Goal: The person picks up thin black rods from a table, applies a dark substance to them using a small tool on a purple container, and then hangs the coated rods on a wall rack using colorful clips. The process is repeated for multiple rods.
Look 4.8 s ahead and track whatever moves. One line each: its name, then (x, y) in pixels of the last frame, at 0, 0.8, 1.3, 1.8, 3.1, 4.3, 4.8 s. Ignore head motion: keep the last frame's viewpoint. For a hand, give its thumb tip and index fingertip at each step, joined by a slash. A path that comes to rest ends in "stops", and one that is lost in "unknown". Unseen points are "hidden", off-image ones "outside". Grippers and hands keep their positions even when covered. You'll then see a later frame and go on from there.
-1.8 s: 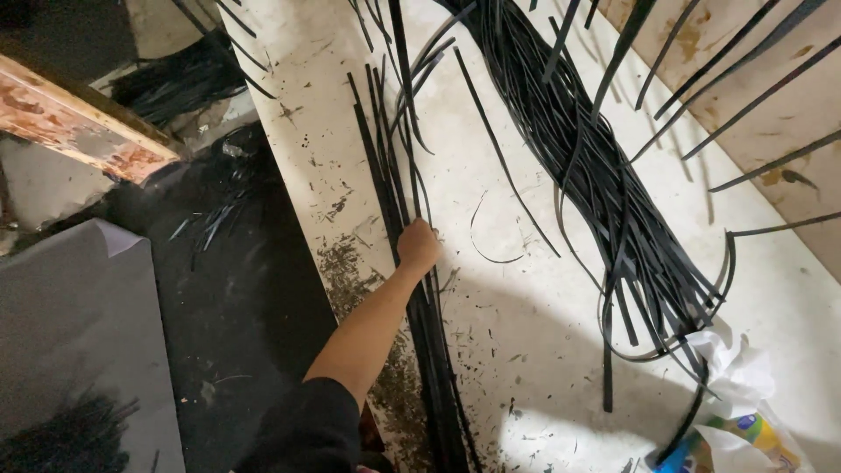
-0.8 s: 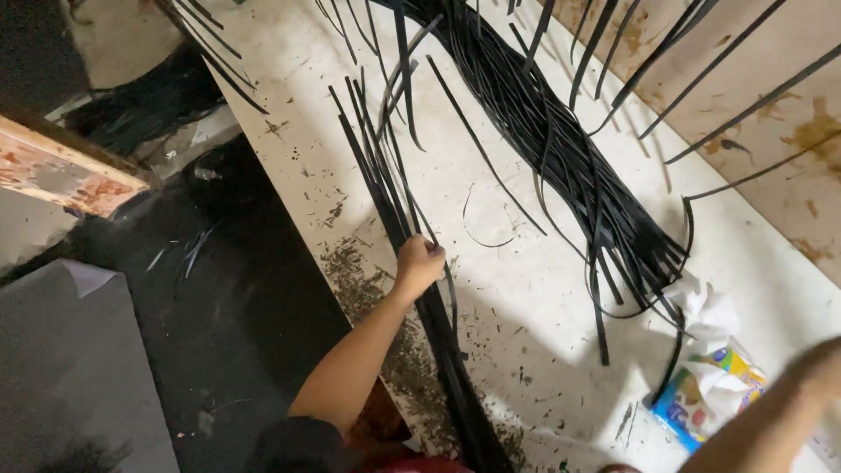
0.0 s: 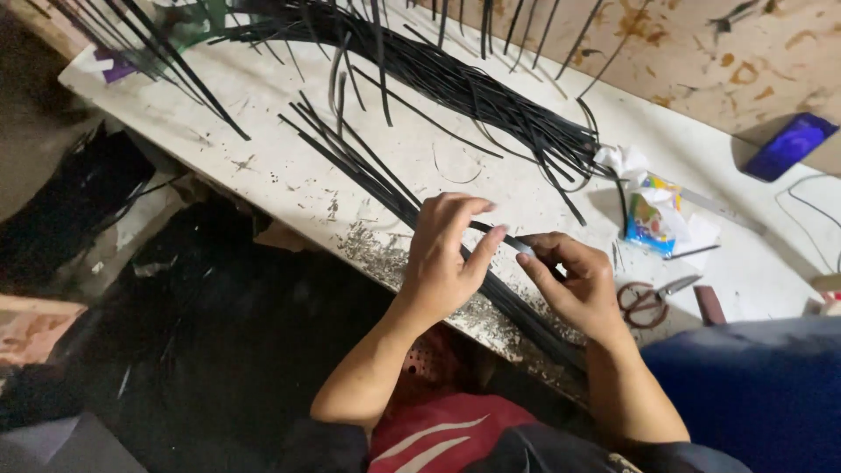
thin flat black strip: (515, 243) (611, 382) outside outside outside outside outside
left hand: (504, 228)/(495, 210) (620, 401)/(627, 391) outside outside outside outside outside
right hand: (522, 257)/(526, 248) (614, 391)/(617, 379) outside outside outside outside outside

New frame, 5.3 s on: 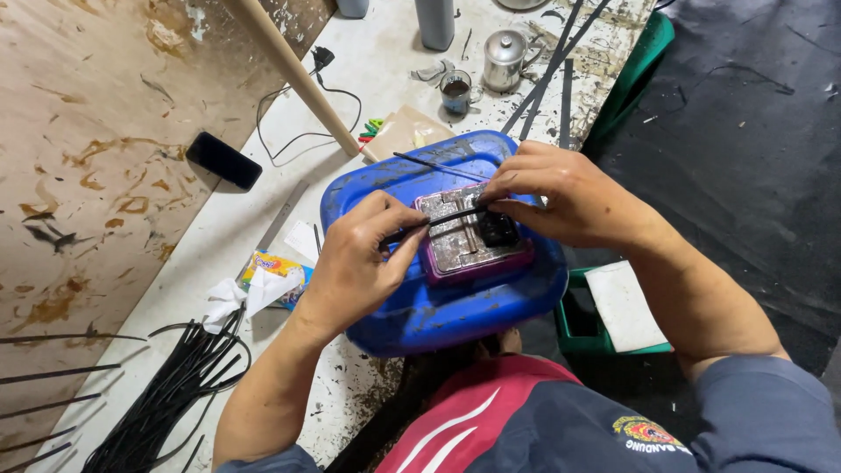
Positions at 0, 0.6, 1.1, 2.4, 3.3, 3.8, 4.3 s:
thin flat black strip: (451, 217) (450, 219) (468, 214) (485, 209) (491, 209) (477, 213) (480, 211)
left hand: (424, 228)/(430, 221) (422, 231)/(424, 229) (436, 232)/(444, 227) (458, 227)/(462, 222) stops
right hand: (489, 202)/(481, 202) (485, 204)/(480, 209) (505, 199)/(505, 208) (527, 197)/(525, 205) (541, 201)/(536, 206) (499, 203)/(502, 210) (503, 204)/(505, 206)

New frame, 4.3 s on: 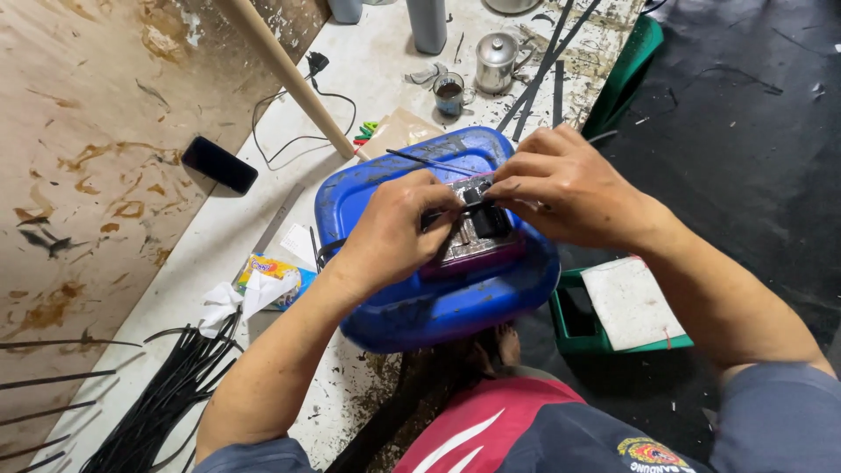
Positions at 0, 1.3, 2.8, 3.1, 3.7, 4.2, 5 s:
right hand: (495, 197)/(497, 199) (518, 200)/(522, 190) (501, 200)/(503, 197) (509, 204)/(511, 203) (495, 208)/(499, 207) stops

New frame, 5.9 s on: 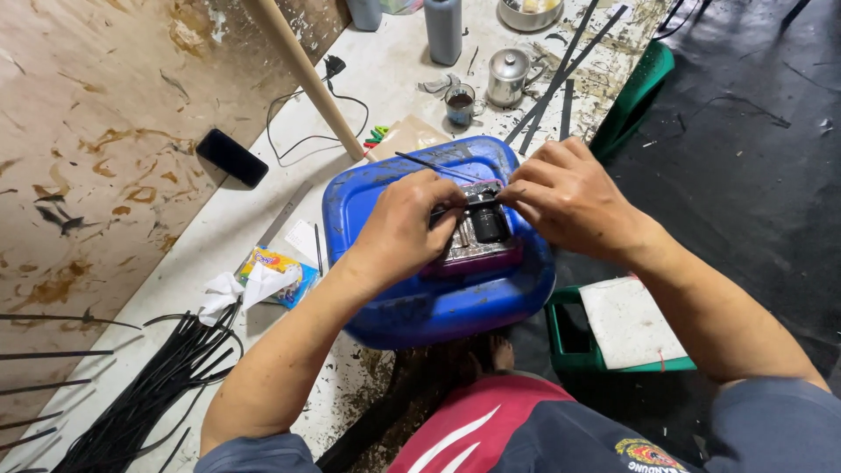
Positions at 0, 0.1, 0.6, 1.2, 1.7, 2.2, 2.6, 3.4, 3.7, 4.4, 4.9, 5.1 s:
right hand: (503, 196)/(507, 199) (517, 197)/(520, 199) (496, 198)/(499, 200) (492, 203)/(495, 203) (499, 201)/(498, 202) (524, 202)/(522, 202) (502, 200)/(501, 203) (529, 201)/(530, 203) (498, 204)/(498, 204) (495, 204)/(495, 205) (513, 201)/(514, 198) (490, 201)/(490, 205)

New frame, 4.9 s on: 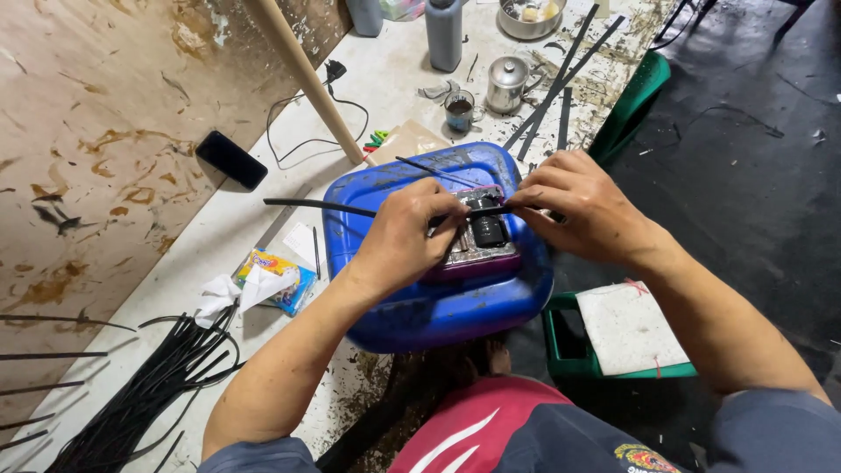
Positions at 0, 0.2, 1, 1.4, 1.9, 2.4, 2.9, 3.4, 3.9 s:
right hand: (512, 205)/(513, 203) (490, 205)/(490, 210) (501, 208)/(501, 208) (523, 206)/(522, 202) (502, 208)/(506, 200) (509, 207)/(511, 200) (524, 199)/(525, 200) (489, 207)/(492, 204) (501, 204)/(502, 201)

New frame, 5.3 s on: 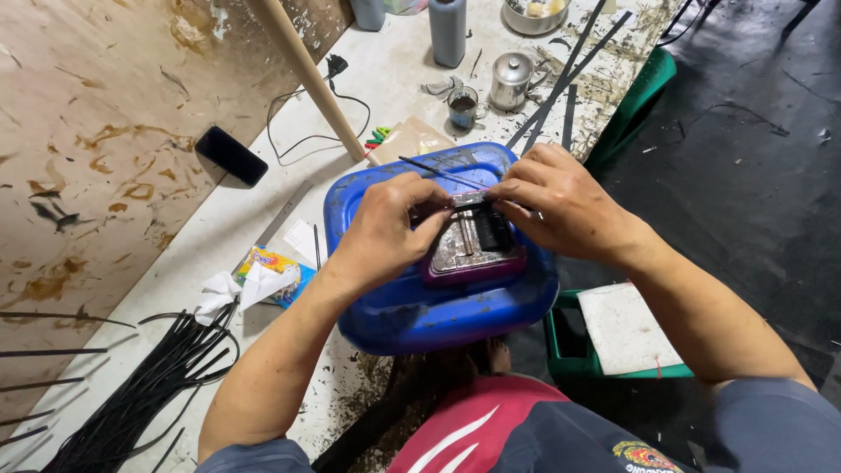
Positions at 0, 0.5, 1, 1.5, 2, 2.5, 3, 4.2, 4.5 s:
thin flat black strip: (473, 202) (495, 205) (489, 205) (522, 201) (540, 198) (550, 199) (559, 200) outside outside
left hand: (445, 217)/(452, 205) (455, 218)/(464, 212) (456, 217)/(464, 210) (461, 217)/(471, 216) (452, 223)/(491, 208) (450, 228)/(500, 203) (455, 226)/(506, 202) outside outside
right hand: (492, 200)/(495, 199) (528, 196)/(523, 197) (510, 200)/(513, 198) (552, 192)/(554, 189) (569, 189)/(573, 190) (581, 191)/(585, 193) (590, 194)/(593, 194) (609, 464)/(619, 464) outside

